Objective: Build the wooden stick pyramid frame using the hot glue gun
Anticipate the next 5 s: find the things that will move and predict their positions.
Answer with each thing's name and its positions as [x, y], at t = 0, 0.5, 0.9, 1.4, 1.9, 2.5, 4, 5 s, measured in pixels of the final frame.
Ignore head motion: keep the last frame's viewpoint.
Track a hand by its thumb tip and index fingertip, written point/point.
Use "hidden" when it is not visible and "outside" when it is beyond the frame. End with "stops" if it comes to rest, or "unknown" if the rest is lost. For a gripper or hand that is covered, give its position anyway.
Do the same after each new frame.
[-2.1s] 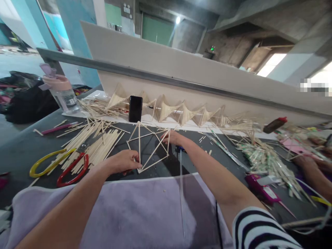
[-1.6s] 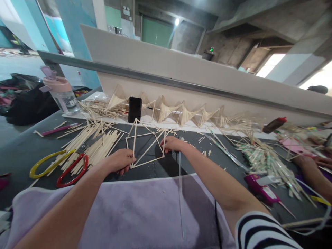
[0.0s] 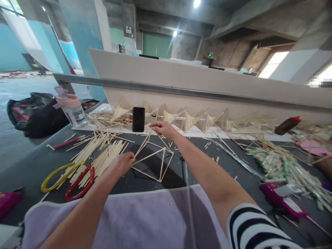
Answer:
blue hot glue gun: [182, 158] [182, 158] [182, 158] [182, 158] [182, 158] [182, 158] [182, 158] [203, 132]
left hand: [134, 158]/[134, 161] [134, 159]/[134, 162] [134, 158]/[134, 162] [135, 160]/[135, 162] [125, 156]/[125, 157] [123, 155]/[128, 151] [135, 153]/[138, 148] [134, 155]/[136, 151]
right hand: [152, 128]/[149, 127] [151, 130]/[149, 129] [150, 128]/[149, 129] [151, 128]/[149, 126] [190, 148]/[187, 145] [203, 163]/[198, 158] [205, 164]/[199, 160] [202, 140]/[199, 134]

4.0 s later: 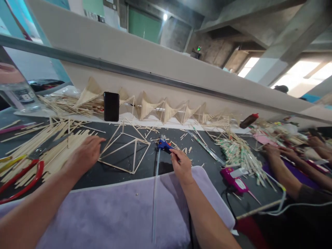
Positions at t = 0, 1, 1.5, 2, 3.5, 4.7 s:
blue hot glue gun: [164, 145] [178, 124] [172, 129] hidden [156, 125] [158, 127]
left hand: [100, 146]/[105, 140] [98, 148]/[103, 143] [95, 145]/[100, 140] [122, 150]/[125, 155] [157, 142]/[161, 152] [164, 148]/[167, 151]
right hand: [175, 155]/[170, 151] [176, 132]/[175, 126] [167, 132]/[168, 130] unknown

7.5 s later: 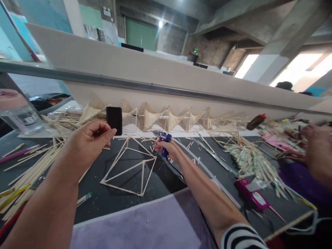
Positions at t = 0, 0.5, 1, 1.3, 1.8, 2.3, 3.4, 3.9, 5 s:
blue hot glue gun: [165, 141] [181, 147] [182, 152] [174, 160] [186, 183] [182, 168] [177, 160] stops
left hand: [115, 132]/[111, 135] [115, 135]/[113, 133] [107, 132]/[103, 133] [100, 130]/[99, 130] [103, 132]/[104, 130] [109, 140]/[109, 141] [119, 145]/[119, 139] [115, 144]/[117, 139] [130, 154]/[128, 153]
right hand: [156, 144]/[157, 142] [173, 150]/[174, 149] [174, 155]/[175, 152] [165, 166]/[166, 163] [176, 190]/[173, 184] [175, 172]/[173, 170] [154, 177]/[153, 177] [180, 223]/[183, 225] outside

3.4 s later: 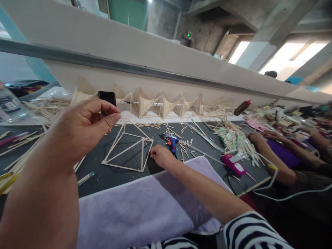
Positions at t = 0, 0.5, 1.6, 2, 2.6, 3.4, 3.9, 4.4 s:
wooden stick pyramid frame: [128, 148] [128, 148] [128, 148] [128, 148] [128, 148] [135, 147] [137, 135] [139, 131]
left hand: [120, 118]/[119, 114] [116, 117]/[116, 115] [130, 129]/[128, 129] unknown
right hand: [152, 157]/[150, 157] [177, 181]/[180, 184] [192, 228]/[195, 234] [158, 148]/[155, 151] [149, 157]/[144, 157] [146, 162]/[145, 164] [154, 150]/[153, 153] [154, 148]/[153, 151]

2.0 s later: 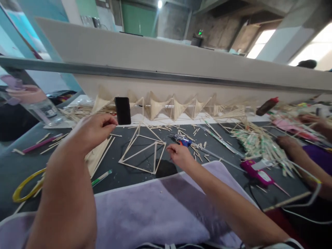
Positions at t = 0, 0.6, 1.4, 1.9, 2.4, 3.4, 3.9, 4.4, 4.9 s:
wooden stick pyramid frame: [143, 151] [143, 151] [149, 149] [150, 138] [152, 134] [144, 141] [144, 146] stops
right hand: [170, 150]/[167, 153] [161, 158]/[156, 157] [158, 163]/[157, 165] [165, 152]/[164, 155] [166, 149]/[165, 152] [162, 156]/[160, 159] [160, 155]/[157, 154] [166, 152]/[164, 155] [168, 134]/[167, 134]

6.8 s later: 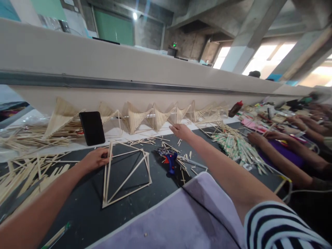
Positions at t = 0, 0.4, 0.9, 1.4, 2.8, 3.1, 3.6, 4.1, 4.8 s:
blue hot glue gun: [170, 158] [170, 159] [170, 158] [188, 131] [166, 152] [162, 156] [164, 157] stops
right hand: [171, 128]/[172, 133] [171, 163]/[176, 166] [173, 159]/[169, 162] [172, 140]/[172, 136] [160, 157]/[158, 153] [158, 163]/[156, 161] stops

